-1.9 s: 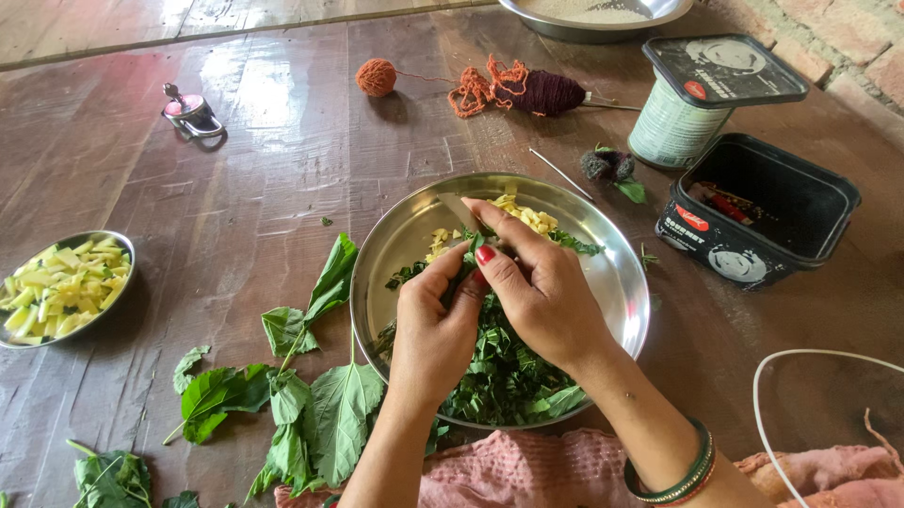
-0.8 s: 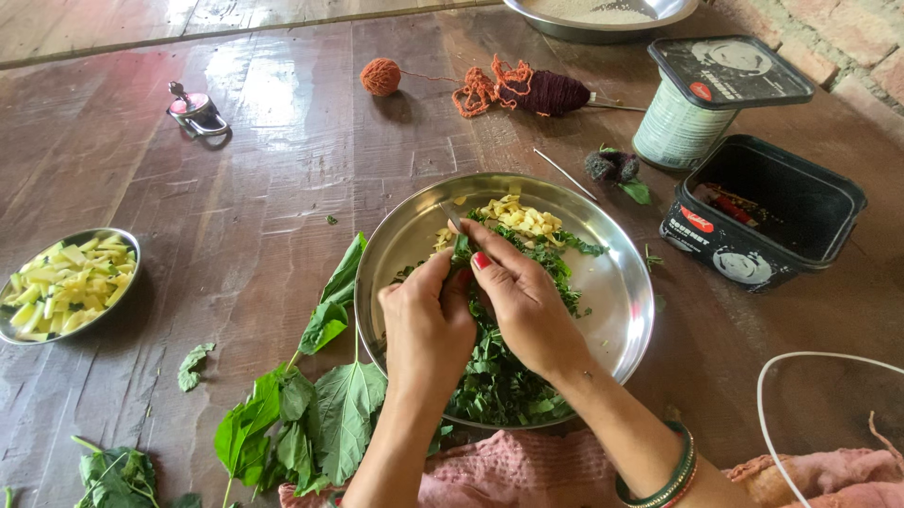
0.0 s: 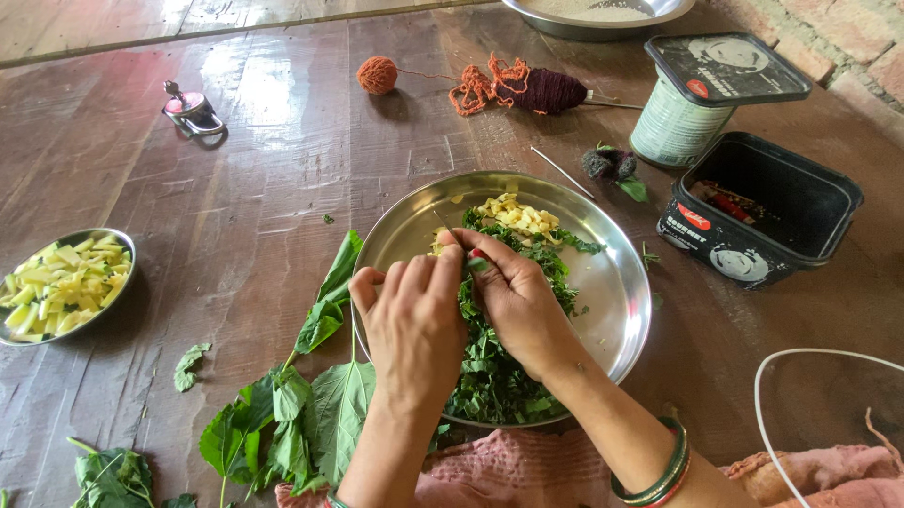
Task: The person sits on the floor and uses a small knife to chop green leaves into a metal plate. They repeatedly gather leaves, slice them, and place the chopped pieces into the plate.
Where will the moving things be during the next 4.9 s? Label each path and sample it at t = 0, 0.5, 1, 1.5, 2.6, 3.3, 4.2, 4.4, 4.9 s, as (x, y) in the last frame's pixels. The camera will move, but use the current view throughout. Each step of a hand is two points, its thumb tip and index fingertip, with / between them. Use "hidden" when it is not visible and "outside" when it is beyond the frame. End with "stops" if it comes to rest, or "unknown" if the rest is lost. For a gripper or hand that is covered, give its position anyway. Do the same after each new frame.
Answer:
small knife: (451, 237) (449, 250) (465, 225) (464, 229) (455, 240) (446, 239) (446, 243) stops
bunch of green leaves: (468, 267) (439, 261) (437, 258) (461, 259) (471, 261) (463, 267) stops
left hand: (439, 277)/(451, 249) (435, 266)/(440, 242) (438, 271)/(437, 244) (470, 285)/(478, 271) (468, 286)/(474, 269) (447, 286)/(453, 255) (436, 280)/(447, 263) (443, 292)/(457, 265) (440, 276)/(451, 258)
right hand: (468, 265)/(444, 232) (462, 268)/(438, 237) (467, 260)/(469, 199) (463, 261)/(467, 205) (471, 262)/(464, 235) (465, 260)/(445, 247) (462, 257)/(442, 252) (471, 261)/(461, 249) (463, 258)/(441, 255)

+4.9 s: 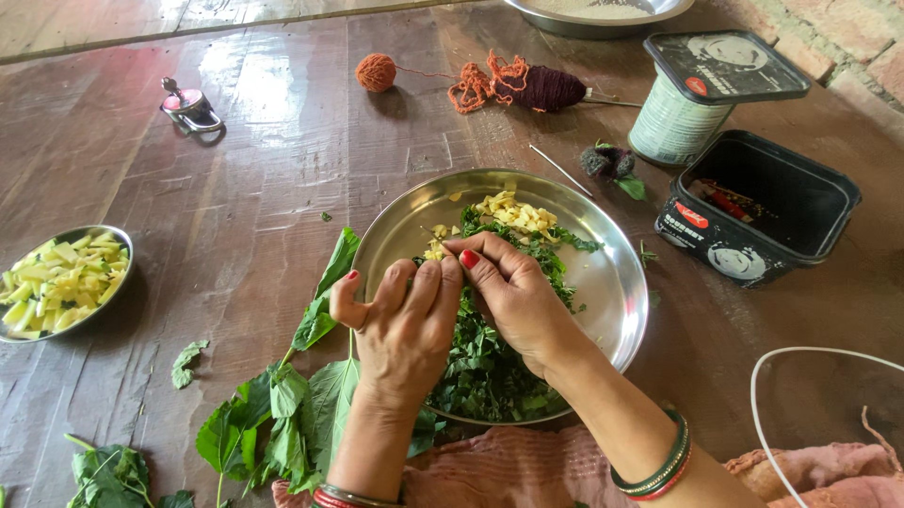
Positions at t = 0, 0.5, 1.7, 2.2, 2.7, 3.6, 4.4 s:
small knife: (444, 246) (449, 233) (462, 211) (450, 215) (454, 220) (455, 222) (455, 234)
bunch of green leaves: (460, 271) (430, 252) (453, 249) (461, 245) (465, 250) stops
left hand: (439, 273)/(451, 256) (416, 257)/(422, 236) (457, 257)/(461, 238) (464, 262)/(474, 243) (482, 276)/(480, 268) (477, 278)/(483, 272) (455, 279)/(459, 263)
right hand: (463, 256)/(441, 253) (461, 254)/(445, 226) (492, 244)/(472, 193) (471, 250)/(464, 201) (477, 249)/(466, 205) (476, 249)/(467, 214) (474, 254)/(448, 230)

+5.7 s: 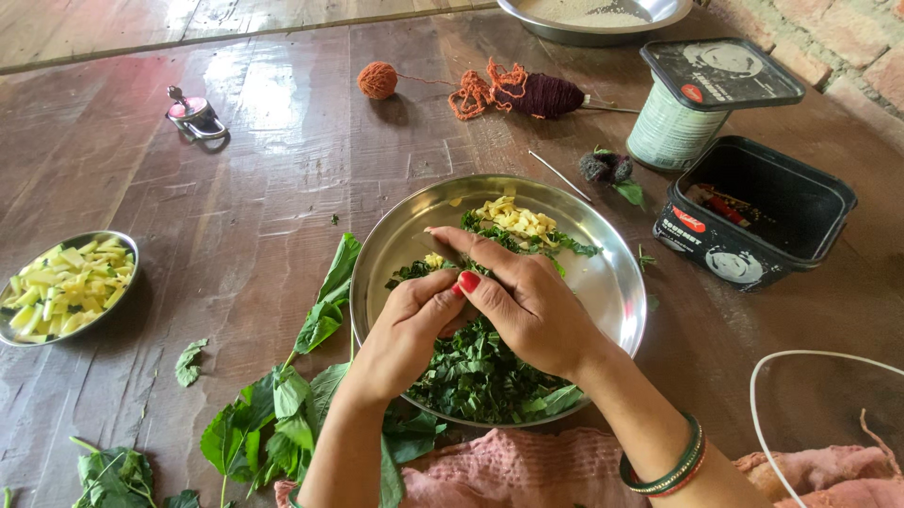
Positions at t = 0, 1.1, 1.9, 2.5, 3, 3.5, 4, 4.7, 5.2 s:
small knife: (444, 250) (456, 230) (476, 228) (457, 237) (455, 239) (461, 225) (455, 236) (453, 240) (441, 250)
bunch of green leaves: (460, 277) (448, 258) (440, 255) (452, 262) (460, 262) (460, 250) (456, 257) (461, 266) (457, 274)
left hand: (465, 283)/(474, 307) (433, 275)/(443, 253) (442, 264)/(452, 243) (442, 275)/(453, 250) (470, 271)/(474, 261) (468, 276)/(479, 259) (469, 286)/(476, 279) (441, 287)/(452, 263) (436, 277)/(441, 262)
right hand: (467, 277)/(441, 227) (471, 253)/(452, 221) (482, 291)/(478, 203) (451, 279)/(454, 206) (469, 260)/(454, 214) (478, 256)/(466, 206) (469, 256)/(453, 216) (469, 261)/(450, 234) (456, 263)/(435, 239)

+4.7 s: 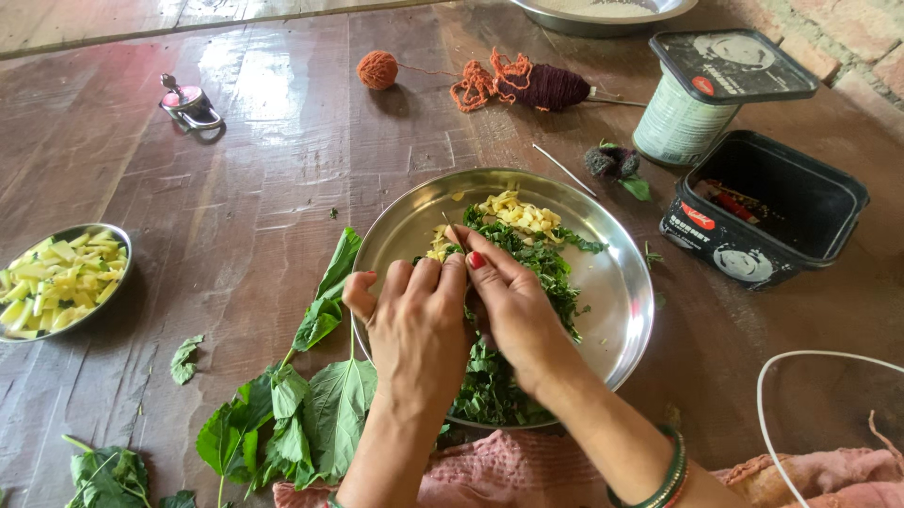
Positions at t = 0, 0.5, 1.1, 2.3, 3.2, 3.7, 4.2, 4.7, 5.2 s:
small knife: (456, 236) (445, 246) (486, 213) (451, 238) (453, 244) (453, 255) (477, 215) (489, 208) (467, 236)
bunch of green leaves: (465, 262) (460, 271) (442, 250) (467, 256) (461, 266) (459, 270) (438, 250) (456, 255) (472, 262)
left hand: (444, 284)/(456, 259) (440, 273)/(445, 259) (440, 264)/(453, 240) (469, 267)/(486, 261) (461, 288)/(465, 268) (440, 288)/(447, 267) (435, 262)/(448, 243) (451, 269)/(463, 240) (470, 286)/(469, 244)
right hand: (473, 257)/(453, 229) (461, 260)/(438, 234) (496, 270)/(492, 197) (475, 258)/(449, 217) (469, 265)/(450, 225) (473, 270)/(448, 254) (489, 242)/(477, 201) (499, 230)/(490, 181) (461, 270)/(467, 212)

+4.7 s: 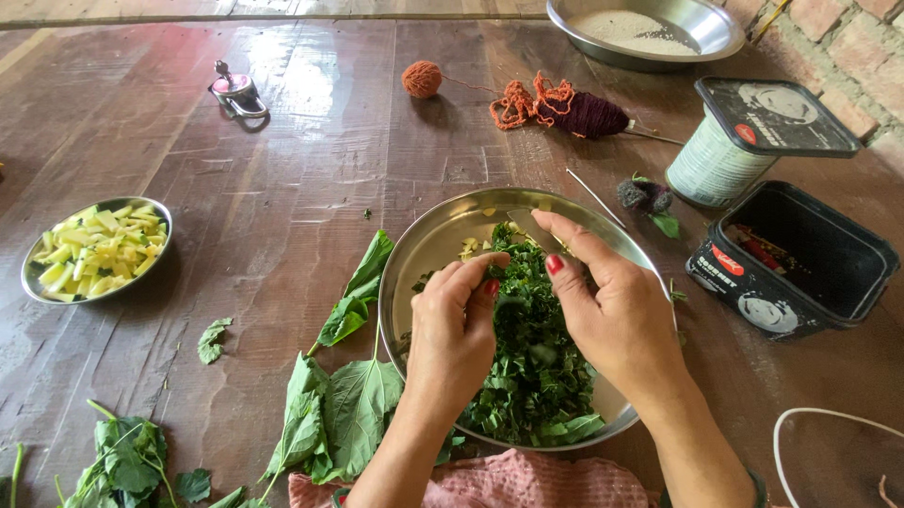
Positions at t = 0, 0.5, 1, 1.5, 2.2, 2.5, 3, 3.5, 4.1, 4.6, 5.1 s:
small knife: (537, 233) (508, 256) (499, 259) (493, 269) (488, 273) (499, 270) (515, 248) (505, 254) (498, 255) (499, 257) (486, 269)
bunch of green leaves: (494, 272) (505, 280) (512, 279) (501, 287) (497, 286) (494, 285) (477, 266) (500, 277) (505, 273) (508, 275) (499, 285)
left hand: (488, 286)/(503, 259) (502, 303)/(503, 262) (505, 303)/(510, 281) (488, 321)/(500, 287) (470, 299)/(484, 278) (472, 294)/(487, 280) (475, 274)/(486, 256) (490, 293)/(497, 264) (503, 292)/(508, 275) (507, 305)/(513, 289) (480, 319)/(490, 303)
right hand: (544, 255)/(540, 207) (501, 288)/(509, 232) (515, 284)/(503, 247) (507, 289)/(489, 254) (508, 286)/(485, 267) (516, 276)/(484, 263) (509, 292)/(518, 226) (515, 289)/(505, 229) (510, 277)/(500, 237) (517, 277)/(501, 243) (504, 288)/(481, 260)

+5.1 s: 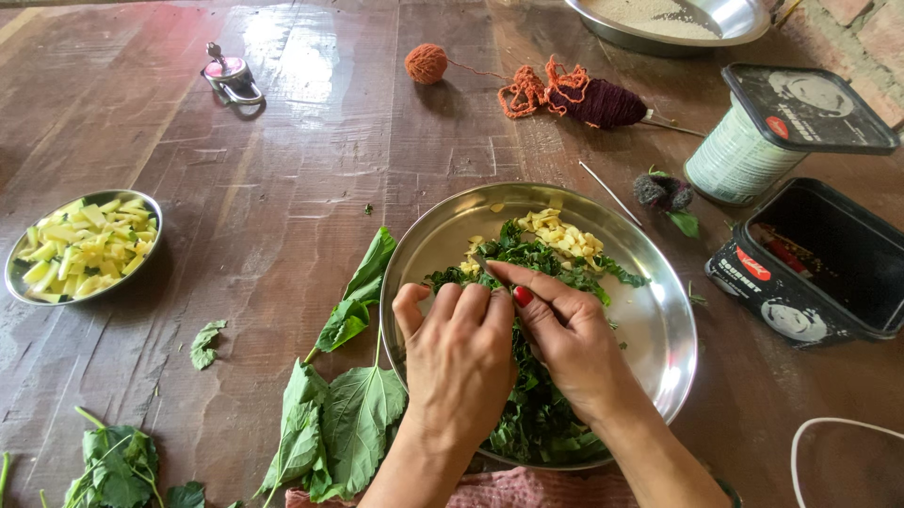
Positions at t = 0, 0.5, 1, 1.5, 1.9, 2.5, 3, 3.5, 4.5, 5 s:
small knife: (494, 275) (508, 262) (505, 248) (509, 247) (505, 269) (602, 224) (593, 225) (565, 255) (573, 235) (615, 269)
bunch of green leaves: (508, 292) (495, 274) (516, 271) (521, 269) (513, 287) (603, 244) (605, 268) hidden hidden hidden
pile of chopped green leaves: (534, 387) (534, 387) (534, 387) (534, 387) (534, 387) (534, 387) (524, 337) (520, 337) (535, 369) (535, 369)
left hand: (487, 328)/(498, 311) (494, 288)/(504, 278) (497, 303)/(502, 272) (509, 302)/(520, 282) (500, 307)/(508, 289) (456, 278)/(468, 259) (591, 414)/(608, 331) (582, 431)/(554, 306) (540, 280)/(556, 286) (729, 436)/(622, 435)
right hand: (514, 295)/(489, 265) (531, 287)/(505, 254) (503, 296)/(511, 237) (528, 281)/(512, 241) (517, 285)/(499, 255) (585, 262)/(609, 197) (618, 276)/(618, 194) (608, 281)/(577, 232) (569, 279)/(584, 236) (660, 255)/(567, 260)

